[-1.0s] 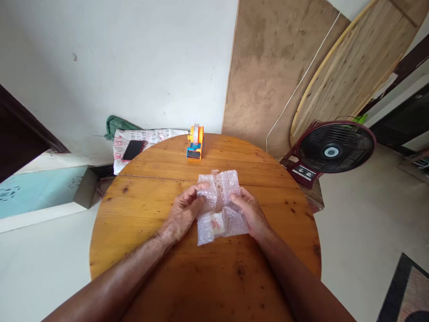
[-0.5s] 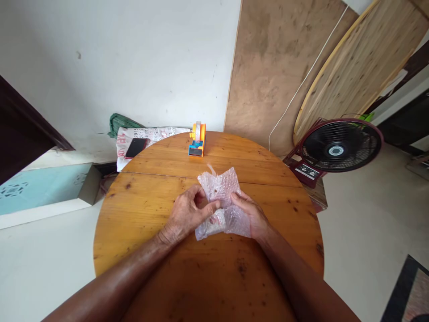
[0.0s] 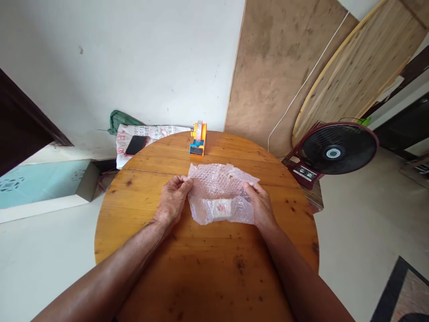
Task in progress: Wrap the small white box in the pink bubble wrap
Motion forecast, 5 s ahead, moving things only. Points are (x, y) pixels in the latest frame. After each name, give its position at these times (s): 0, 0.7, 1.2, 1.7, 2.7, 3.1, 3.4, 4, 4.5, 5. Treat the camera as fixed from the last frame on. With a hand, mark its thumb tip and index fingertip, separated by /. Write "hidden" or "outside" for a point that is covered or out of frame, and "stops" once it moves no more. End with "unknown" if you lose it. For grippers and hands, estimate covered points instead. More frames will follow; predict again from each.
pink bubble wrap sheet: (221, 193) (221, 192) (222, 192) (221, 211) (219, 216) (214, 216) (214, 217) (215, 218) (214, 215) (214, 215)

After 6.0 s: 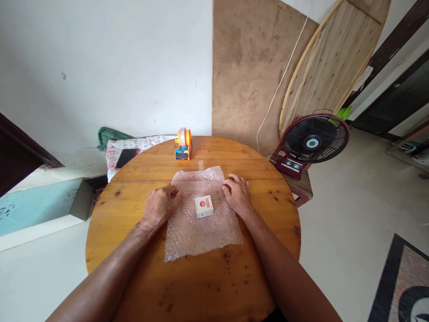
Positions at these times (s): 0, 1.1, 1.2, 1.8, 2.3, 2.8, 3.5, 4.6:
small white box with red logo: (204, 207) (204, 207) (204, 207) (204, 207) (204, 205) (224, 189) (255, 197) (255, 197)
left hand: (178, 194)/(177, 199) (187, 194)/(190, 191) (188, 194)/(195, 183) (190, 189)/(202, 180) (189, 186)/(202, 178) (196, 196)/(206, 181) (207, 242)/(218, 219) (205, 210)/(201, 193)
right hand: (225, 187)/(222, 185) (224, 187)/(222, 185) (224, 187)/(222, 184) (222, 188)/(220, 186) (204, 213)/(201, 193) (227, 192)/(227, 183) (179, 216)/(173, 213) (214, 190)/(213, 183)

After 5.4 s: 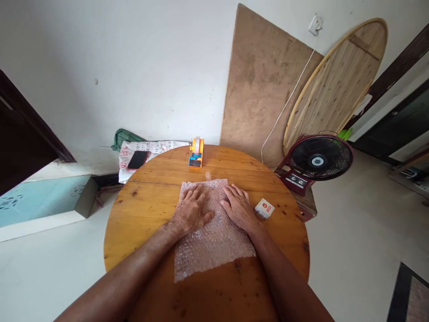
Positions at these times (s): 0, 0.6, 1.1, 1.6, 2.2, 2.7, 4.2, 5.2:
left hand: (212, 213)/(209, 192) (212, 213)/(207, 191) (211, 214)/(206, 192) (210, 207)/(205, 192) (207, 208)/(204, 191) (215, 221)/(215, 198) (217, 225)/(213, 198) (218, 244)/(227, 213)
right hand: (224, 201)/(223, 187) (225, 199)/(226, 191) (225, 199)/(225, 188) (222, 199)/(224, 190) (222, 199)/(225, 190) (224, 198)/(229, 189) (233, 196)/(232, 188) (231, 196)/(229, 188)

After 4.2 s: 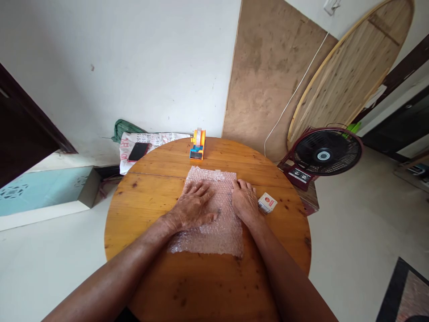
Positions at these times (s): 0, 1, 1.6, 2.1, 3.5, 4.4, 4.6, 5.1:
left hand: (218, 218)/(215, 191) (219, 237)/(228, 207) (218, 236)/(228, 207) unknown
right hand: (235, 189)/(233, 182) (233, 190)/(231, 181) (230, 191)/(229, 185) (230, 191)/(229, 184) (232, 191)/(229, 185) (229, 195)/(228, 191) (231, 199)/(229, 194) (233, 205)/(231, 199)

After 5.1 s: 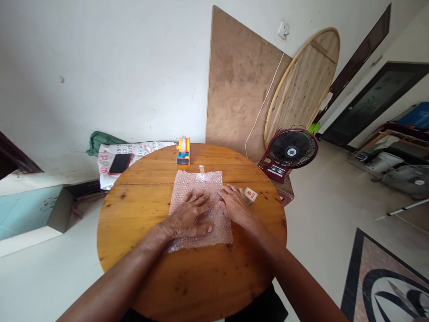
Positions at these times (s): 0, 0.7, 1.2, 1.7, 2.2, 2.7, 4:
small white box with red logo: (250, 195) (250, 195) (250, 195) (250, 195) (250, 195) (247, 196) (211, 189)
right hand: (221, 201)/(219, 197) (222, 201)/(220, 193) (219, 197)/(219, 189) (220, 195)/(219, 191) (225, 195)/(224, 191) (248, 198)/(249, 184) (212, 191)/(208, 184)

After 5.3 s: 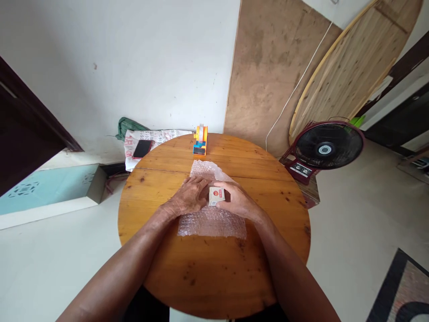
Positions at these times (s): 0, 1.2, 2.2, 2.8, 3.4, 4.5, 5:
pink bubble wrap sheet: (212, 201) (211, 200) (211, 200) (210, 195) (217, 189) stops
left hand: (202, 198)/(213, 183) (201, 198)/(212, 183) (206, 192)/(211, 182) (203, 225)/(209, 223) (206, 217)/(210, 218) (216, 195)/(213, 198) (220, 196)/(213, 198)
right hand: (220, 203)/(211, 186) (219, 209)/(212, 193) (221, 207)/(214, 189) (220, 201)/(217, 190) (220, 206)/(215, 194) (224, 199)/(225, 201) (228, 197)/(228, 198)

